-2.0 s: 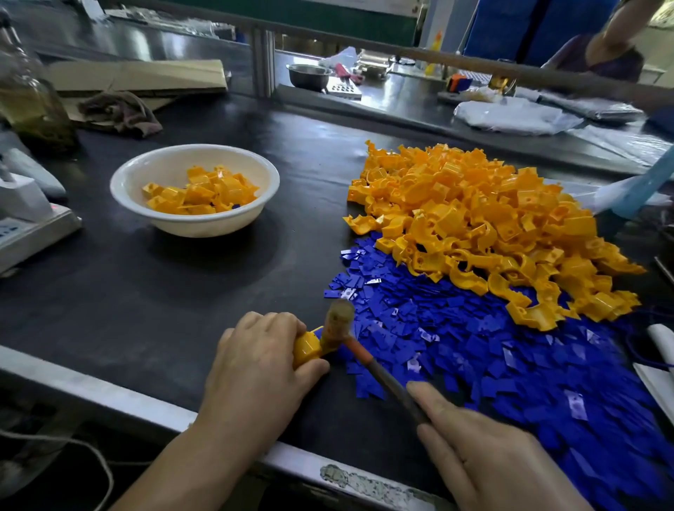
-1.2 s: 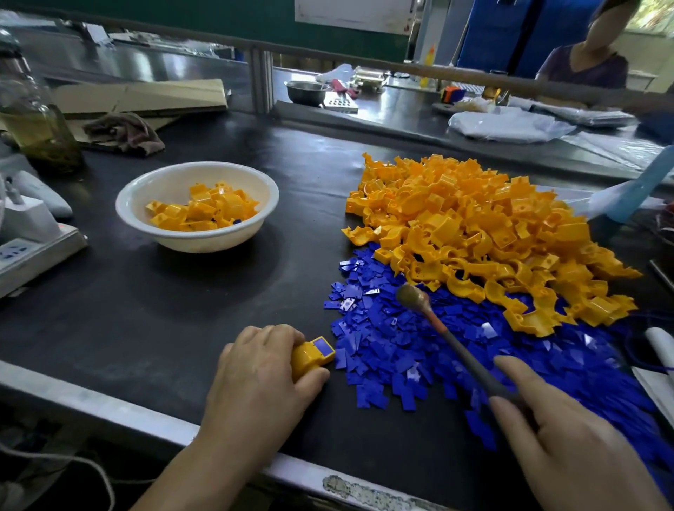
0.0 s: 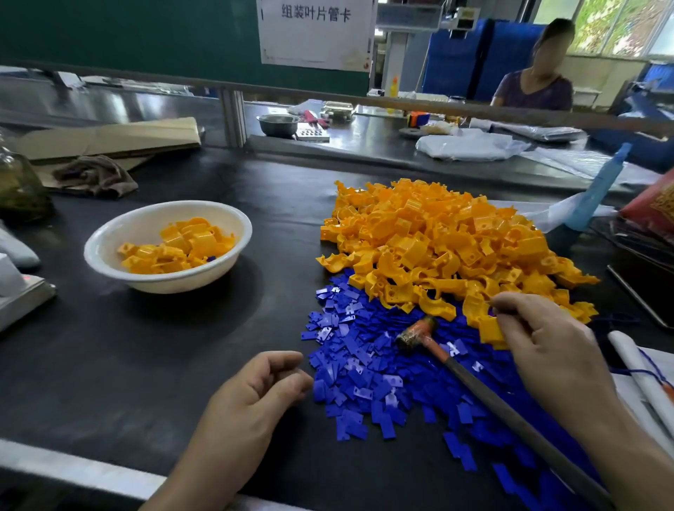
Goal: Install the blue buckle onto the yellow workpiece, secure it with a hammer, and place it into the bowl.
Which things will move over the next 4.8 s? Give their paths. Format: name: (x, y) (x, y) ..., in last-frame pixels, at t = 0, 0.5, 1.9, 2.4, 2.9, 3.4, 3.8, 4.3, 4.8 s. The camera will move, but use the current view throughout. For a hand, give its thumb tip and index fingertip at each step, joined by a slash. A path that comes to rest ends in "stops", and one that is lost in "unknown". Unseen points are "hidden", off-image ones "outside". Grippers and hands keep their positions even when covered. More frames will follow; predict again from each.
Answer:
yellow plastic clamp: (492, 328) (362, 473) (345, 380) (328, 392) (320, 399) (329, 405) (347, 411) (364, 421) (374, 440)
left hand: (314, 378)/(309, 357) (362, 496)/(369, 434) (336, 382)/(345, 380) (320, 387)/(329, 377) (313, 394)/(318, 382) (319, 398)/(329, 390) (344, 402)/(350, 391) (367, 420)/(365, 400) (384, 453)/(379, 389)
right hand: (499, 314)/(485, 296) (352, 434)/(339, 411) (398, 371)/(400, 375) (412, 382)/(406, 374) (382, 451)/(394, 429) (401, 399)/(412, 380) (422, 371)/(420, 370) (404, 403)/(393, 380) (387, 417)/(377, 410)

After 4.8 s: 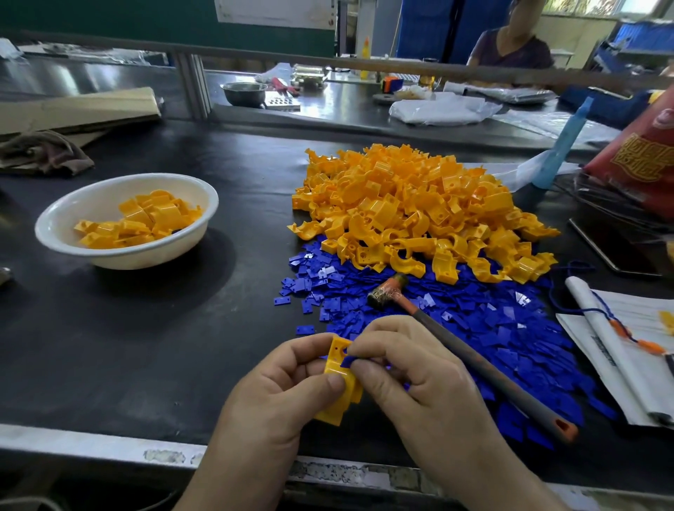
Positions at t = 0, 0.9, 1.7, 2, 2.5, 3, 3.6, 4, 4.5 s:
small hammer: (469, 356) (469, 356) (469, 356) (469, 356) (469, 356) (469, 356) (451, 346) (443, 327) (282, 366)
yellow plastic clamp: (338, 381) (338, 395) (343, 412) (339, 415) (331, 415) (334, 414) (272, 374) (263, 362) (265, 355)
blue plastic buckle: (349, 361) (348, 368) (341, 374) (340, 378) (334, 379) (338, 381) (282, 364) (280, 354) (278, 344)
left hand: (346, 391)/(344, 338) (344, 381)/(344, 362) (338, 381)/(347, 367) (331, 388)/(345, 369) (325, 386)/(337, 369) (325, 390)/(337, 371) (268, 344)/(274, 349) (277, 373)/(258, 343) (280, 365)/(255, 358)
right hand: (351, 361)/(341, 354) (345, 378)/(353, 348) (349, 384)/(342, 369) (352, 393)/(339, 371) (344, 387)/(333, 371) (339, 393)/(334, 378) (446, 362)/(456, 326) (468, 365)/(465, 344) (367, 397)/(352, 357)

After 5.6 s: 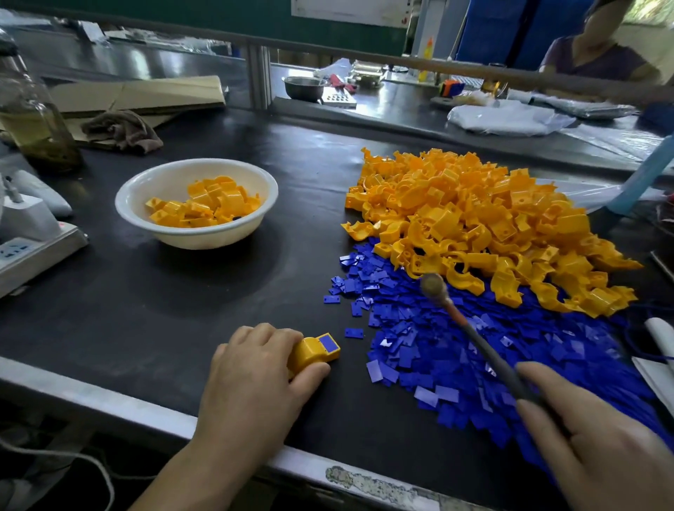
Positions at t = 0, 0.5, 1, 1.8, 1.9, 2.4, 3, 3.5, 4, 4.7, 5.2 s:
small hammer: (490, 355) (535, 353) (576, 388) stops
yellow plastic clamp: (313, 352) (223, 176) hidden hidden hidden hidden hidden hidden hidden hidden hidden
yellow plastic clamp: hidden (508, 286) (496, 273) (452, 365) (432, 378) (394, 455) (361, 397) (367, 395) (389, 390) (409, 408) (409, 420)
left hand: (328, 366)/(305, 351) (209, 152)/(247, 194) (334, 361)/(336, 323) (388, 371)/(393, 338) (407, 379)/(403, 341) (423, 479)/(403, 440) (372, 412)/(377, 362) (372, 414)/(370, 354) (394, 393)/(394, 349) (420, 396)/(413, 360) (414, 399)/(414, 374)
right hand: (506, 430)/(494, 377) (562, 431)/(565, 382) (487, 282)/(481, 265) (481, 387)/(456, 339) (447, 378)/(442, 348) (411, 453)/(400, 418) (431, 373)/(437, 334) (453, 350)/(452, 349) (450, 365)/(449, 366) (421, 391)/(418, 375) (416, 398)/(410, 371)

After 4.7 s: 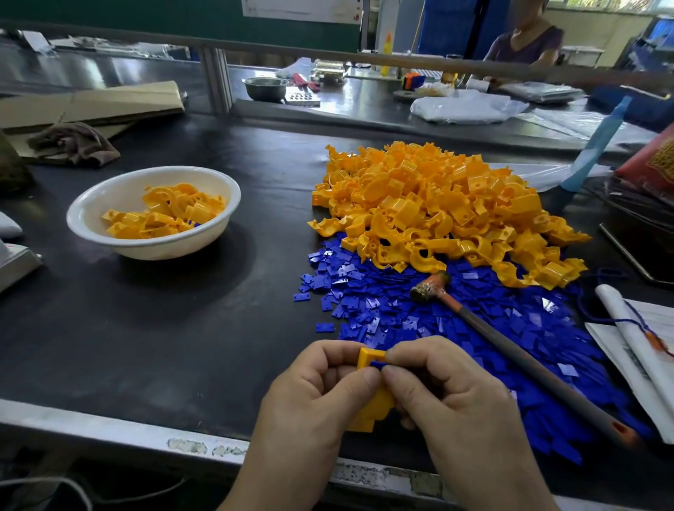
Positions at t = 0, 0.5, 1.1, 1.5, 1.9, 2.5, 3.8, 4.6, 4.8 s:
small hammer: (518, 356) (518, 356) (518, 356) (518, 356) (503, 349) (443, 318) (400, 339) (484, 331) (484, 331)
yellow plastic clamp: (371, 392) (370, 403) (366, 407) (348, 399) (272, 348) (283, 344) (280, 344) (170, 201) (170, 201)
blue plastic buckle: (377, 365) (369, 368) (365, 371) (359, 372) (287, 339) (299, 331) (297, 330) (186, 196) (186, 196)
left hand: (380, 379)/(373, 346) (373, 382)/(374, 359) (365, 385)/(368, 366) (355, 373)/(353, 358) (286, 348)/(276, 328) (293, 353)/(277, 333) (289, 353)/(276, 335) (305, 340)/(298, 314) (318, 370)/(314, 320)
right hand: (381, 374)/(376, 360) (372, 380)/(369, 357) (372, 382)/(365, 364) (378, 387)/(368, 348) (485, 362)/(494, 328) (454, 340)/(433, 322) (410, 371)/(403, 311) (452, 270)/(456, 238) (440, 255)/(419, 233)

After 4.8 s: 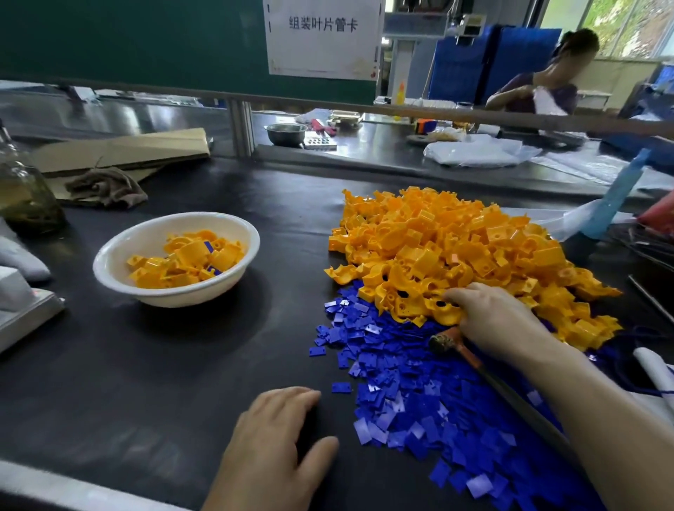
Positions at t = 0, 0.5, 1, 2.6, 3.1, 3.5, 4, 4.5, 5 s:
yellow plastic clamp: (455, 297) (450, 298) (439, 381) (299, 458) (309, 455) (300, 454) (311, 456) (316, 448) (364, 438)
left hand: (337, 448)/(330, 382) (341, 445)/(335, 412) (343, 439)/(336, 384) (320, 476)/(322, 429) (321, 460)/(322, 433) (311, 475)/(302, 420) (323, 458)/(309, 411) (315, 447)/(322, 421) (358, 421)/(363, 404)
right hand: (461, 310)/(439, 285) (442, 307)/(459, 317) (432, 399)/(430, 391) (353, 391)/(353, 376) (330, 455)/(333, 412) (349, 426)/(352, 401) (426, 399)/(432, 368) (439, 373)/(433, 362) (427, 409)/(415, 385)

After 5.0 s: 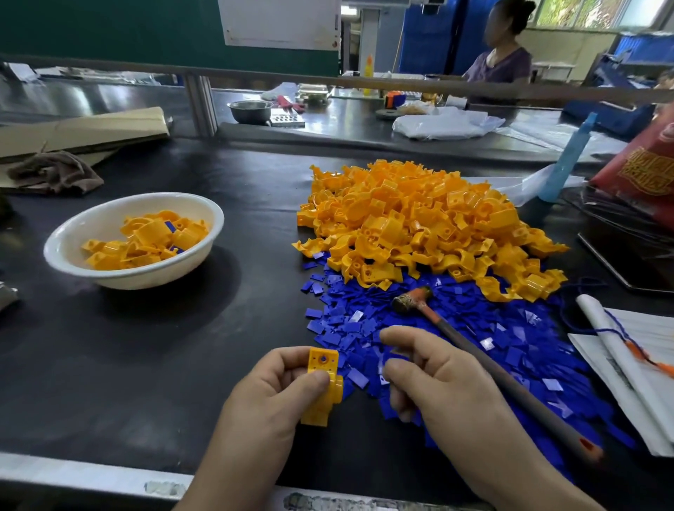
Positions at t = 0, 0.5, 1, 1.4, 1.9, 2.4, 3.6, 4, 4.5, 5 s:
small hammer: (495, 371) (495, 371) (495, 371) (495, 371) (495, 371) (495, 371) (355, 404) (339, 390) (384, 381) (482, 344)
yellow plastic clamp: (321, 386) (346, 403) (340, 427) (346, 430) (345, 433) (315, 418) (277, 376) (278, 377) (278, 373) (257, 322)
blue plastic buckle: hidden (354, 380) (345, 384) (344, 396) (343, 396) (325, 388) (288, 361) (290, 363) (290, 361) hidden
left hand: (323, 377)/(327, 360) (353, 402)/(346, 362) (349, 400)/(348, 379) (342, 411)/(349, 383) (346, 410)/(351, 389) (316, 394)/(322, 376) (287, 398)/(267, 376) (290, 395)/(267, 375) (288, 398)/(268, 369) (259, 316)/(266, 309)
right hand: (385, 359)/(373, 338) (359, 381)/(342, 368) (345, 390)/(341, 370) (346, 401)/(340, 383) (344, 399)/(341, 381) (377, 401)/(372, 363) (385, 428)/(377, 382) (373, 408)/(361, 348) (420, 436)/(402, 378) (523, 422)/(511, 371)

